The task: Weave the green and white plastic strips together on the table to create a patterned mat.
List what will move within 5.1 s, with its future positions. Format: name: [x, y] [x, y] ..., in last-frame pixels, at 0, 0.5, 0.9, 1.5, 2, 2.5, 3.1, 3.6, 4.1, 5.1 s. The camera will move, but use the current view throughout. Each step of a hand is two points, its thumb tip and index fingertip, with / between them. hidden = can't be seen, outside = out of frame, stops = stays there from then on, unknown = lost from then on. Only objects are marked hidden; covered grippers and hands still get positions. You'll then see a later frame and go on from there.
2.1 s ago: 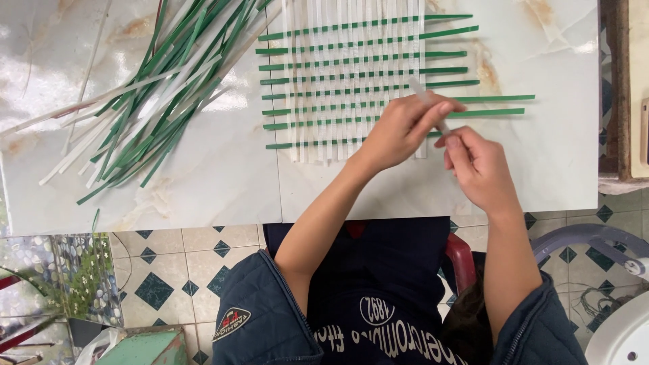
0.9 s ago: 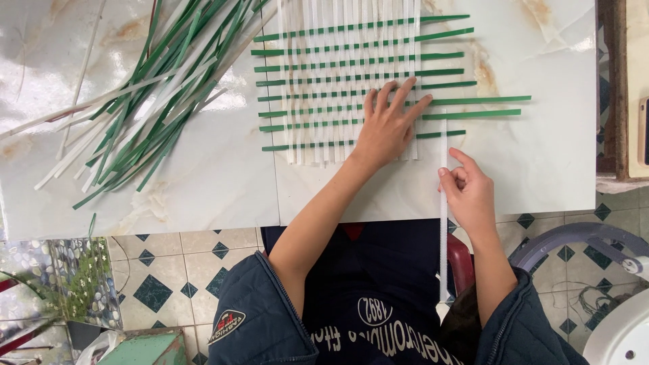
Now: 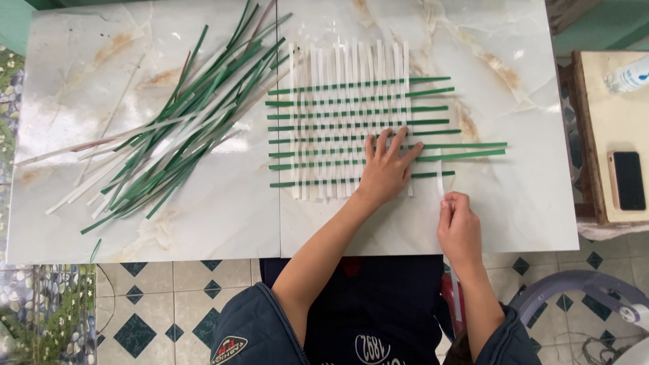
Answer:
white plastic strip: [447, 229] [437, 237] [422, 234] [457, 221] [442, 224] [450, 219] [439, 215] [453, 215] [446, 200] [442, 199]
left hand: [404, 166]/[419, 147] [403, 165]/[420, 146] [404, 166]/[420, 148] [404, 166]/[421, 149] [400, 168]/[417, 150] [416, 137]/[418, 135] [416, 134]/[420, 136] [419, 130]/[420, 132] [420, 130]/[420, 132] [413, 140]/[430, 112]
right hand: [446, 203]/[446, 201] [435, 198]/[436, 184] [432, 197]/[434, 184] [452, 200]/[456, 181] [440, 185]/[440, 178] [446, 201]/[449, 185] [441, 202]/[440, 186] [451, 194]/[448, 184] [441, 198]/[445, 172] [441, 193]/[443, 181]

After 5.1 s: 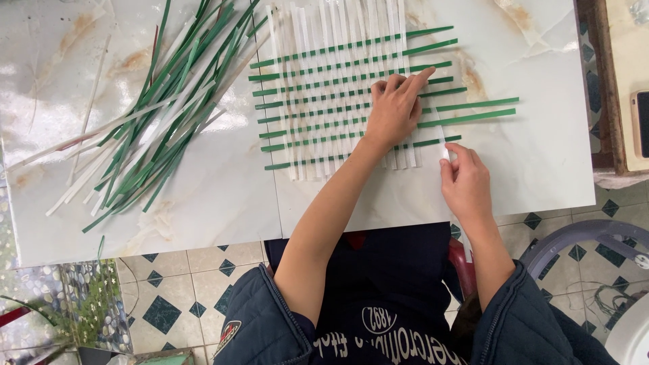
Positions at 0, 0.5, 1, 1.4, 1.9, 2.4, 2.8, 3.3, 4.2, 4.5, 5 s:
white plastic strip: [448, 166] [440, 170] [440, 169] [439, 165] [441, 167] [448, 157] [444, 148] [437, 142] [436, 135] [434, 133] [431, 116]
left hand: [413, 103]/[430, 69] [411, 99]/[429, 66] [406, 102]/[427, 70] [407, 102]/[424, 68] [410, 87]/[418, 60] [414, 74]/[418, 51] [415, 70]/[421, 51] [410, 76]/[419, 47] [410, 76]/[419, 46] [410, 74]/[422, 39] [409, 75]/[418, 31]
right hand: [446, 160]/[448, 147] [438, 166]/[438, 153] [436, 165]/[436, 151] [436, 161]/[436, 145] [439, 185]/[444, 170] [450, 171]/[450, 155] [447, 164]/[450, 150] [438, 173]/[447, 160] [444, 170]/[445, 158] [442, 163]/[443, 152] [445, 171]/[445, 162]

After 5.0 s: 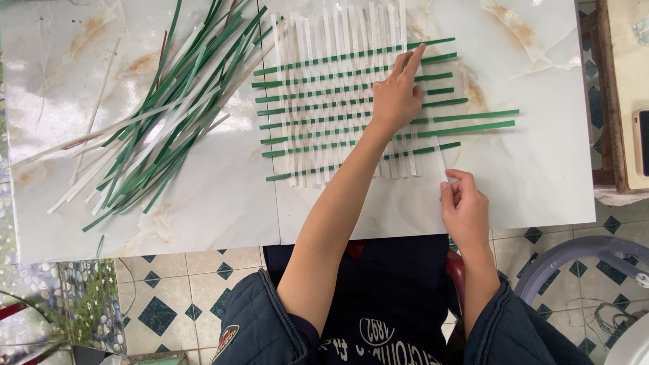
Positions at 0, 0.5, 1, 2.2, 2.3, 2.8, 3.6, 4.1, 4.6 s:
white plastic strip: [432, 130] [430, 118] [431, 106] [431, 101] [429, 102] [425, 101] [421, 112] [421, 111] [424, 117]
left hand: [411, 88]/[421, 46] [397, 71]/[412, 33] [417, 41]/[418, 20] [405, 53]/[419, 23] [404, 55]/[418, 25] [373, 128]/[375, 104] [331, 176]/[344, 135] [330, 171]/[343, 136] [407, 157]/[390, 113]
right hand: [445, 185]/[445, 176] [443, 179]/[443, 170] [445, 180]/[446, 168] [443, 165]/[443, 161] [438, 155]/[439, 154] [434, 171]/[435, 165] [399, 166]/[395, 136] [405, 164]/[403, 137] [425, 135]/[430, 133]

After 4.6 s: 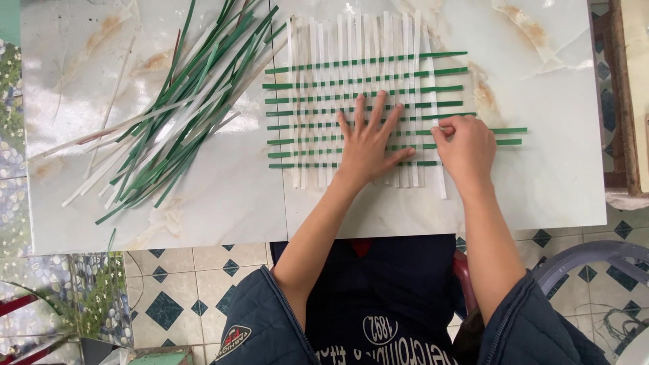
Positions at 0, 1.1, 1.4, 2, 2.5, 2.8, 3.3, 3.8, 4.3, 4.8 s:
white plastic strip: [435, 112] [434, 111] [434, 111] [437, 105] [432, 106] [430, 106] [428, 106] stops
left hand: [417, 151]/[401, 107] [420, 152]/[405, 108] [419, 154]/[406, 109] [420, 154]/[408, 109] [420, 155]/[408, 111] [421, 156]/[408, 111] [420, 153]/[407, 111] [434, 182]/[381, 98] [402, 182]/[366, 117] [451, 236]/[371, 124]
right hand: [436, 130]/[441, 128] [443, 152]/[494, 121] [435, 167]/[498, 131] [439, 141]/[440, 127] [431, 136]/[434, 128] [430, 136]/[431, 128] [428, 131]/[432, 126] [399, 189]/[403, 167] [392, 219]/[386, 213] [399, 237]/[420, 239]

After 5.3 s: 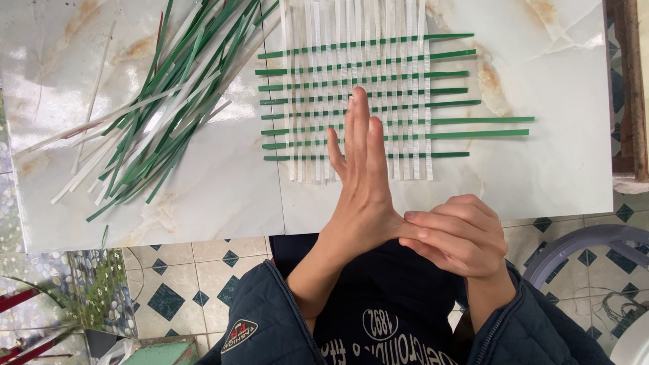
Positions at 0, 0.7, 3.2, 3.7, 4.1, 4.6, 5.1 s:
left hand: [453, 237]/[377, 116] [423, 213]/[408, 119] unknown
right hand: [402, 233]/[416, 233] [397, 226]/[404, 231] [502, 170]/[470, 189] stops

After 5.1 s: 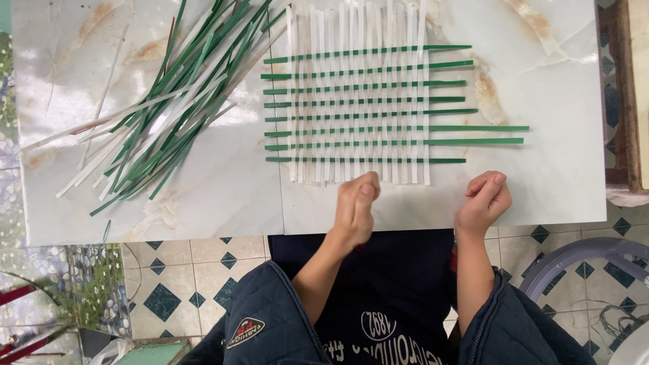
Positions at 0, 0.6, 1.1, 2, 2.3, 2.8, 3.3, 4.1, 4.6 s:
left hand: [363, 183]/[375, 205] [303, 152]/[311, 158] [335, 160]/[303, 127] [356, 119]/[325, 84] [347, 113]/[317, 77] [367, 112]/[347, 80] [371, 108]/[354, 76] [247, 82]/[240, 69] [174, 92]/[172, 80]
right hand: [504, 172]/[472, 196] [501, 171]/[471, 194] [495, 174]/[464, 190] [359, 104]/[387, 69] [355, 96]/[382, 61] [379, 105]/[404, 83] [388, 98]/[406, 84] [357, 101]/[366, 86] [358, 95]/[368, 80]

